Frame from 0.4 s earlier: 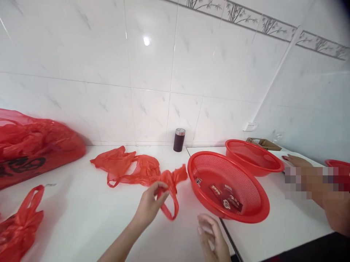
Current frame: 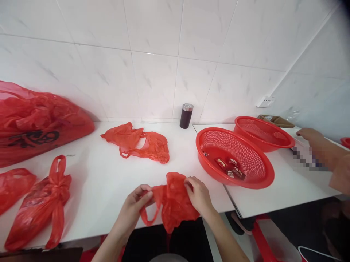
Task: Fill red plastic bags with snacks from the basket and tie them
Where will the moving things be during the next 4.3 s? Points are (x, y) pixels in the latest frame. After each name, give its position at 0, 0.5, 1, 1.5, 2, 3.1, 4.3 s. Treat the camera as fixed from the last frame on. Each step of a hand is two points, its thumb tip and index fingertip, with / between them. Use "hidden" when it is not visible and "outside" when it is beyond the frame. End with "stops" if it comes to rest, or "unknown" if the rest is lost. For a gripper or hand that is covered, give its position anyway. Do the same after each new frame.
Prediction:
red plastic bag: (174, 200) (169, 192) (157, 186) (158, 193) (165, 196) (185, 213) (179, 202)
bunch of red snack packets: (230, 169) (230, 169) (230, 169) (230, 169) (230, 169) (229, 169) (188, 194)
left hand: (153, 192)/(151, 192) (148, 192)/(141, 177) (116, 177)/(122, 186) (106, 182)/(112, 179) (141, 194)/(145, 194) (151, 205)/(156, 189) (145, 192)/(138, 180)
right hand: (189, 184)/(184, 185) (182, 187)/(184, 173) (194, 182)/(193, 172) (177, 198)/(173, 190) (180, 208)/(165, 189) (222, 166)/(221, 166) (210, 158)/(208, 158)

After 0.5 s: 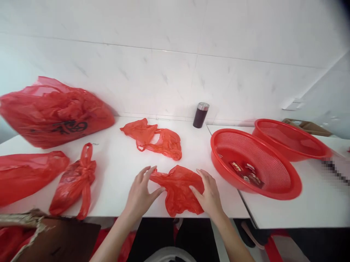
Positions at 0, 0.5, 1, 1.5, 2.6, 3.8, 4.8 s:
red plastic bag: (180, 189) (170, 182) (170, 188) (176, 192) (196, 211) (190, 200) (195, 217)
bunch of red snack packets: (247, 174) (247, 174) (247, 174) (247, 174) (245, 173) (208, 191) (208, 191)
left hand: (162, 186)/(156, 171) (136, 168)/(140, 176) (128, 171)/(132, 168) (155, 186)/(158, 187) (165, 198)/(169, 184) (160, 185)/(153, 173) (159, 203)/(159, 179)
right hand: (195, 186)/(197, 172) (208, 182)/(208, 172) (189, 196)/(185, 188) (192, 206)/(178, 186) (238, 170)/(238, 169) (225, 160)/(223, 160) (224, 195)/(236, 198)

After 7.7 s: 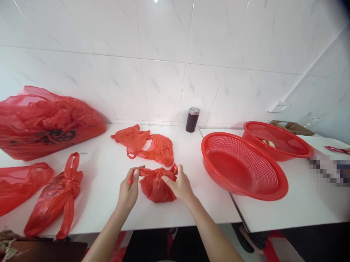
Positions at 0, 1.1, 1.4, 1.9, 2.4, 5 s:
red plastic bag: (158, 185) (161, 191) (164, 191) (169, 184) (101, 184) (86, 188)
red plastic bag: (160, 149) (160, 149) (160, 149) (160, 149) (160, 149) (165, 171)
left hand: (139, 172)/(145, 171) (137, 184)/(139, 185) (133, 184)/(133, 188) (159, 180)/(163, 178) (102, 171)/(99, 172) (149, 184)/(146, 178)
right hand: (167, 176)/(174, 174) (183, 179)/(185, 179) (186, 175)/(189, 175) (188, 174)/(193, 173) (187, 176)/(190, 174) unknown

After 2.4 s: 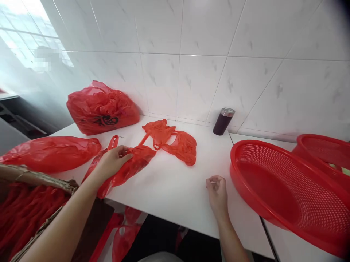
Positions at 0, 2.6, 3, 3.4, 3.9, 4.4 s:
red plastic bag: (130, 164) (120, 165) stops
red plastic bag: (183, 147) (185, 168) (186, 181) (185, 180) (184, 173) (188, 180)
red plastic basket: (325, 156) hidden (278, 190) (263, 177) stops
left hand: (133, 153)/(130, 154) (168, 176)/(166, 169) (171, 179)/(170, 167) (165, 190)/(167, 175) (151, 173)/(153, 170) (168, 171)/(167, 170)

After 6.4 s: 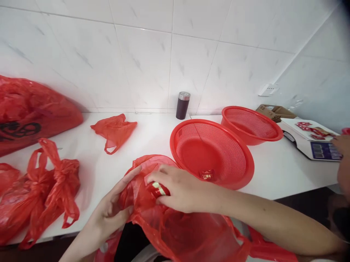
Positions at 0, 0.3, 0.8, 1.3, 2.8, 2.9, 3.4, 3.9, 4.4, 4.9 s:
red plastic bag: (178, 218) (167, 214) (167, 214) (168, 213) (156, 194) (156, 197) (142, 196) (129, 192) (130, 185) (148, 175)
red and cream snack packet: (159, 190) (171, 200) (171, 200) (171, 200) hidden hidden hidden hidden hidden hidden
small red snack packet: (207, 175) (208, 170) (208, 163) (139, 197) hidden hidden hidden hidden hidden hidden
left hand: (135, 199)/(137, 170) (123, 204)/(125, 173) (122, 206)/(124, 172) (128, 202)/(129, 168) unknown
right hand: (158, 203)/(149, 188) (175, 173)/(168, 163) (207, 164)/(206, 162) (193, 161)/(191, 159) (241, 156)/(238, 157) (242, 138)/(241, 138) (147, 139)/(142, 135) (150, 150)/(154, 145) (150, 155)/(152, 157) (152, 148)/(145, 141)

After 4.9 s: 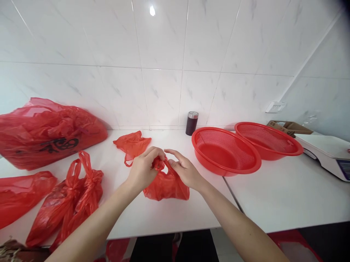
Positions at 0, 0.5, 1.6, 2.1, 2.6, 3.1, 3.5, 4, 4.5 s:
red plastic bag: (166, 183) (162, 190) (166, 186) (163, 187) (169, 187) (108, 204) (45, 222) (37, 212) (37, 212)
large empty red plastic bag: (23, 194) (23, 194) (23, 194) (23, 194) (23, 194) (23, 194) (23, 194) outside outside
left hand: (154, 166)/(162, 163) (137, 181)/(140, 184) (149, 174)/(152, 175) (136, 175)/(136, 183) (167, 175)/(167, 176) unknown
right hand: (170, 159)/(164, 154) (191, 167)/(193, 175) (178, 179)/(184, 181) (184, 174)/(193, 182) (188, 173)/(191, 178) (186, 175)/(187, 176) (185, 176)/(187, 177) stops

